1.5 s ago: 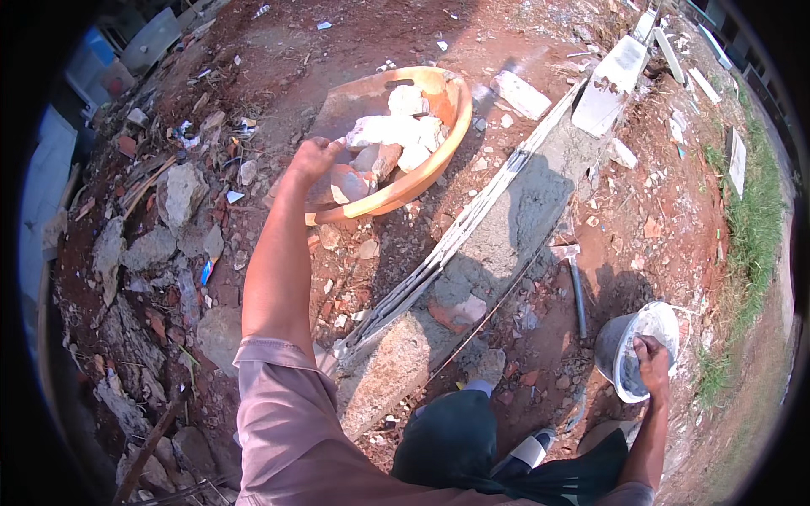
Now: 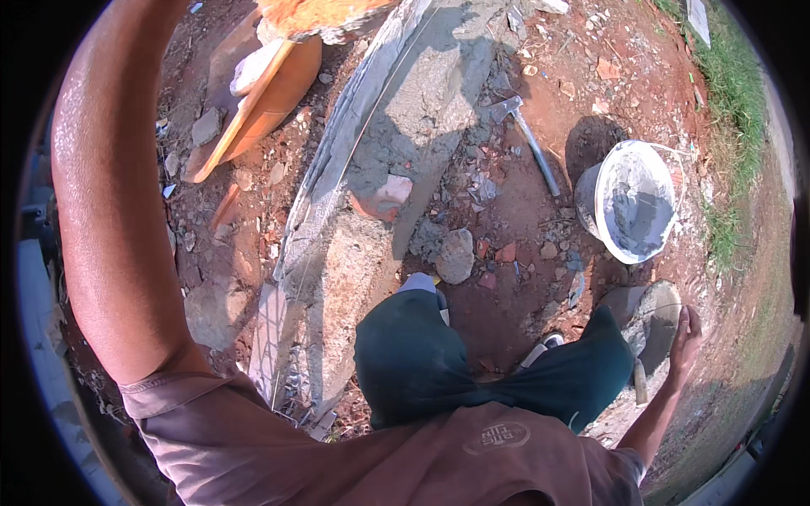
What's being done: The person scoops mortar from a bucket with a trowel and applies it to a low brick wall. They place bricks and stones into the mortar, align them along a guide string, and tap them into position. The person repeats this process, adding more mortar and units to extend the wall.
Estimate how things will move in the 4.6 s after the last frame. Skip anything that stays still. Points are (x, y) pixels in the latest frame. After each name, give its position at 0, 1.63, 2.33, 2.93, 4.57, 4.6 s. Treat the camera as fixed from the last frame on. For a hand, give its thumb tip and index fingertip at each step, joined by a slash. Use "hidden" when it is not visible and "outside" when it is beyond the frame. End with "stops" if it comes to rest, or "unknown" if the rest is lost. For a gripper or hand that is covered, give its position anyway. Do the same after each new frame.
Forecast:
steel trowel with wooden handle: (639, 373) (628, 358) (680, 349) (422, 206) (400, 299) (401, 301)
small broken brick piece: (323, 15) (513, 306) (412, 299) (360, 414) (342, 371) (339, 367)
left hand: outside (496, 315)/(518, 288) (427, 316)/(390, 285) (382, 412)/(345, 407) (361, 375)/(327, 364) (356, 372)/(323, 361)
right hand: (685, 310)/(687, 306) (617, 378)/(614, 377) (670, 397)/(670, 391) (490, 208)/(468, 194) (439, 324)/(442, 305) (442, 327)/(444, 308)

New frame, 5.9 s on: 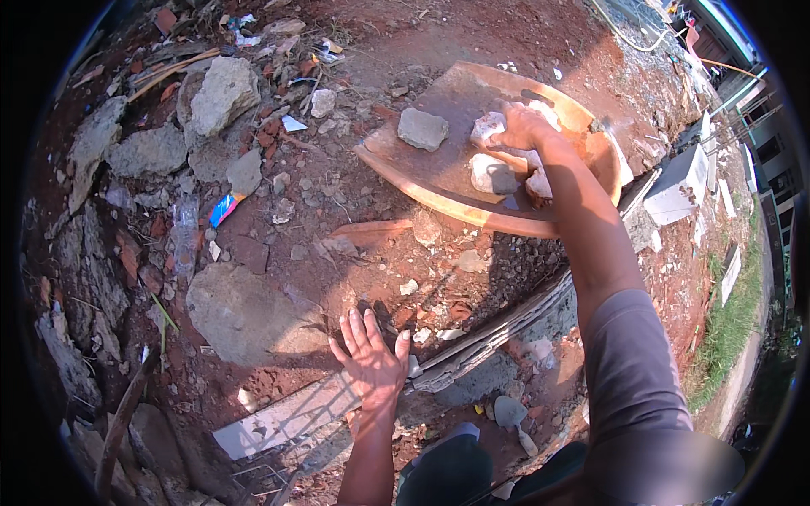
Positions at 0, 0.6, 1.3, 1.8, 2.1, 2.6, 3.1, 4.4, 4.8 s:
long orange brick: hidden hidden (767, 316) (512, 406) (468, 389) (466, 371) (469, 371) (475, 378) (475, 378)
left hand: (405, 332)/(364, 312) (413, 328)/(368, 306) (371, 333)/(354, 317) (479, 438)/(458, 393) (455, 426)/(421, 385) (452, 407)/(415, 368) (452, 406)/(423, 364) (385, 435)/(354, 416) (391, 430)/(359, 410)
right hand: (497, 139)/(505, 105) (504, 167)/(497, 125) unknown

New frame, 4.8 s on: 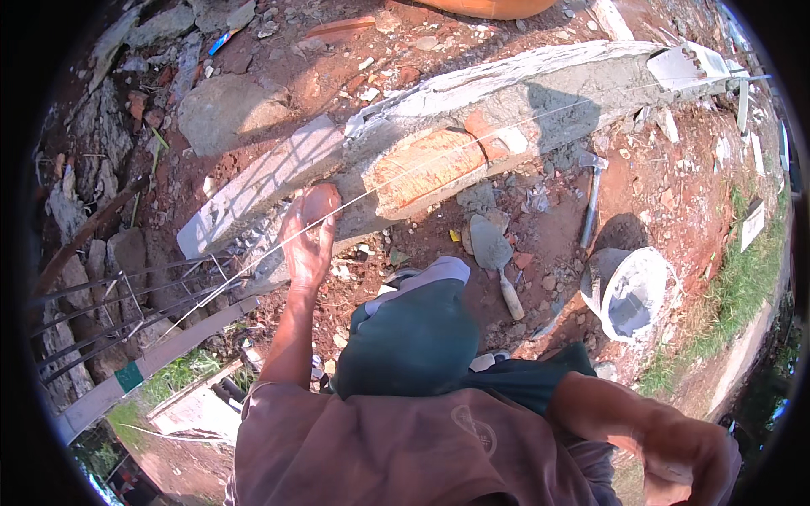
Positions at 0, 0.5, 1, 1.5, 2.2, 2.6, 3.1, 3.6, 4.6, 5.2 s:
steel trowel with wooden handle: (492, 248) (474, 245) (601, 428) (554, 390) (597, 420) (597, 314) (488, 146) (465, 158) (626, 424) (547, 406)
long orange brick: (427, 171) (427, 171) (427, 171) (427, 171) (435, 159) (416, 168) (283, 296) (308, 267) hidden hidden
left hand: (332, 219)/(302, 195) (447, 187)/(442, 142) (574, 329)/(575, 315) (551, 394)/(554, 365) (429, 181)/(401, 116) (402, 211)/(387, 139) (307, 327)/(250, 289) (321, 298)/(278, 256) unknown
right hand: (702, 498)/outside (493, 294)/(504, 287) (593, 458)/(588, 465) (555, 411)/(546, 417) (583, 451)/(569, 450) (607, 362)/(600, 363) (518, 177)/(516, 152) (496, 202)/(501, 186) (611, 456)/(610, 459) (550, 426)/(544, 434)

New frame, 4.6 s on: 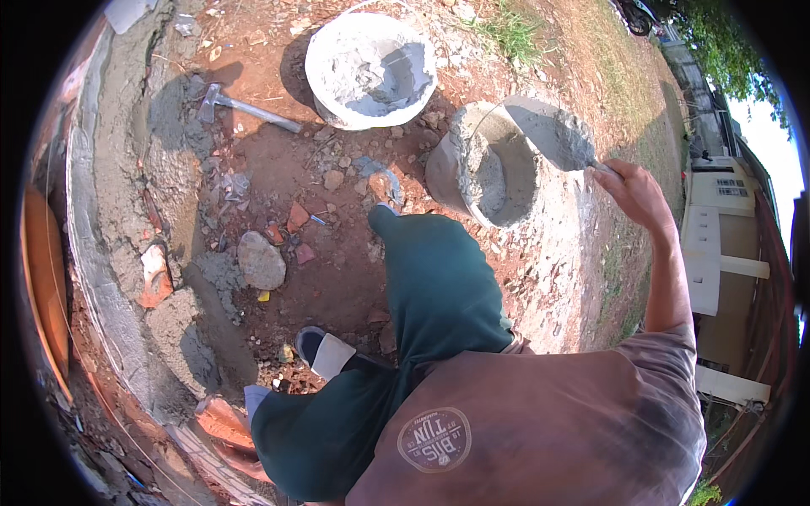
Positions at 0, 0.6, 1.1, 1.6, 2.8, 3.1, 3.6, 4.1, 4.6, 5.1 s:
steel trowel with wooden handle: (557, 137) (499, 205) (502, 191) (447, 157) (212, 366) (191, 316) (286, 230) (291, 237) (280, 246) (272, 239)
long orange brick: hidden hidden hidden (239, 448) (270, 475) (258, 460) (182, 343) (181, 329) stops
right hand: (593, 175)/(597, 172) (522, 216)/(530, 222) (529, 208)/(521, 218) (516, 191)/(516, 178) (245, 351)/(234, 328) (225, 302)/(223, 279) (351, 235)/(351, 213) (359, 238)/(352, 218) (350, 242)/(340, 222) (348, 244)/(335, 222)

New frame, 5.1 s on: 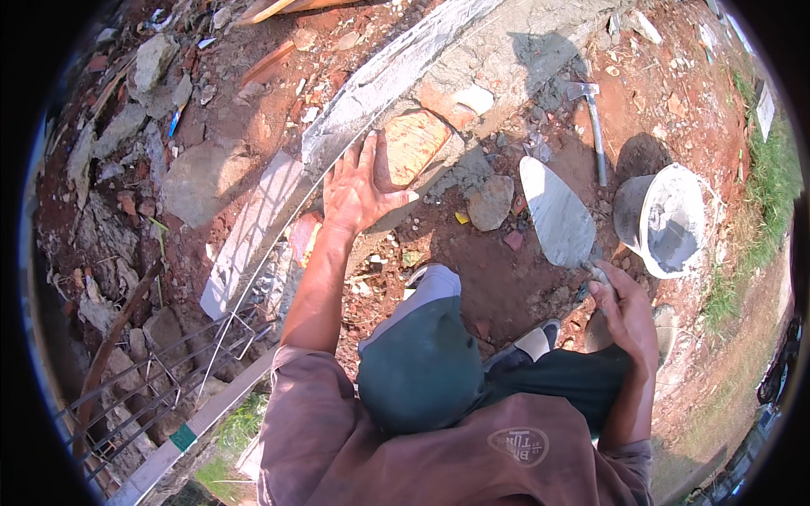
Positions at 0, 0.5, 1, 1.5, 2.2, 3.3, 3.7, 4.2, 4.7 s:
steel trowel with wooden handle: (561, 218) (559, 215) (642, 204) (657, 364) (617, 393) (545, 344) (565, 361) (516, 271) (446, 173)
grey mortar bucket: (629, 329) (629, 329) (629, 329) (629, 329) (590, 338) (579, 336) stops
long orange brick: (408, 149) (408, 152) (397, 162) stops
left hand: (411, 200)/(373, 140) (408, 204)/(376, 143) (410, 191)/(377, 144) (622, 296)/(618, 279) (581, 331)/(559, 319) (570, 320)/(540, 318) (452, 391)/(427, 361) (349, 462)/(325, 425) (347, 457)/(323, 420)
right hand: (596, 287)/(598, 266) (598, 280)/(600, 263) (660, 289)/(659, 280) (649, 398)/(649, 400) (612, 435)/(614, 436) (524, 369)/(523, 369) (535, 412)/(536, 411) (468, 362)/(464, 361) (411, 247)/(423, 252)

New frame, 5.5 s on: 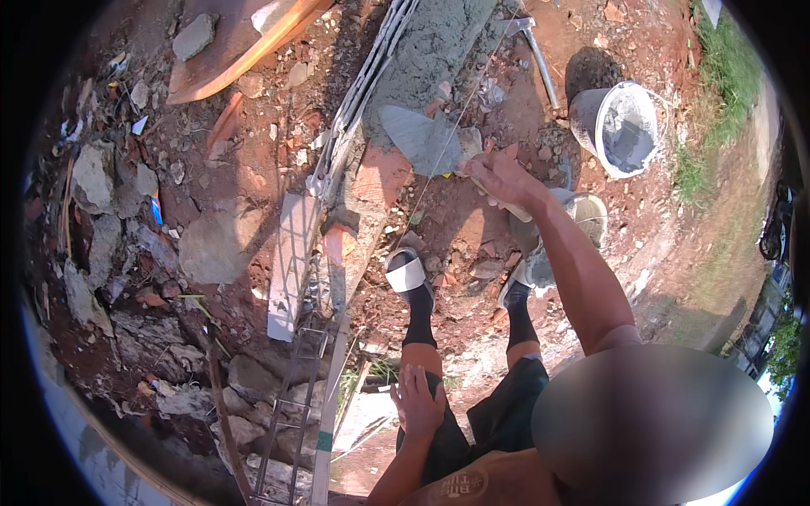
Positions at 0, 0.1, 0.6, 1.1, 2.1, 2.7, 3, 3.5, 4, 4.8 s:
steel trowel with wooden handle: (425, 142) (428, 126) (456, 90) (586, 252) (610, 358) (685, 341) (633, 348) (592, 385) (528, 255) (407, 119)
grey mortar bucket: (567, 234) (567, 234) (567, 234) (567, 234) (613, 417) outside (632, 436) (568, 404) (500, 338) (466, 270)
left hand: (441, 386)/(419, 369) (442, 386)/(420, 369) (439, 389)/(417, 372) (513, 283)/(494, 262) (585, 426)/(562, 411) outside (596, 459)/(573, 454) (549, 440)/(537, 429) (501, 379)/(502, 375) (473, 315)/(484, 322)
right hand: (470, 155)/(472, 160) (470, 156)/(473, 159) (483, 121)/(491, 138) (585, 290)/(590, 291) (614, 381)/(616, 355) (692, 371)/(702, 339) (659, 356)/(661, 334) (637, 385)/(638, 367) (600, 257)/(592, 228) (462, 129)/(469, 106)

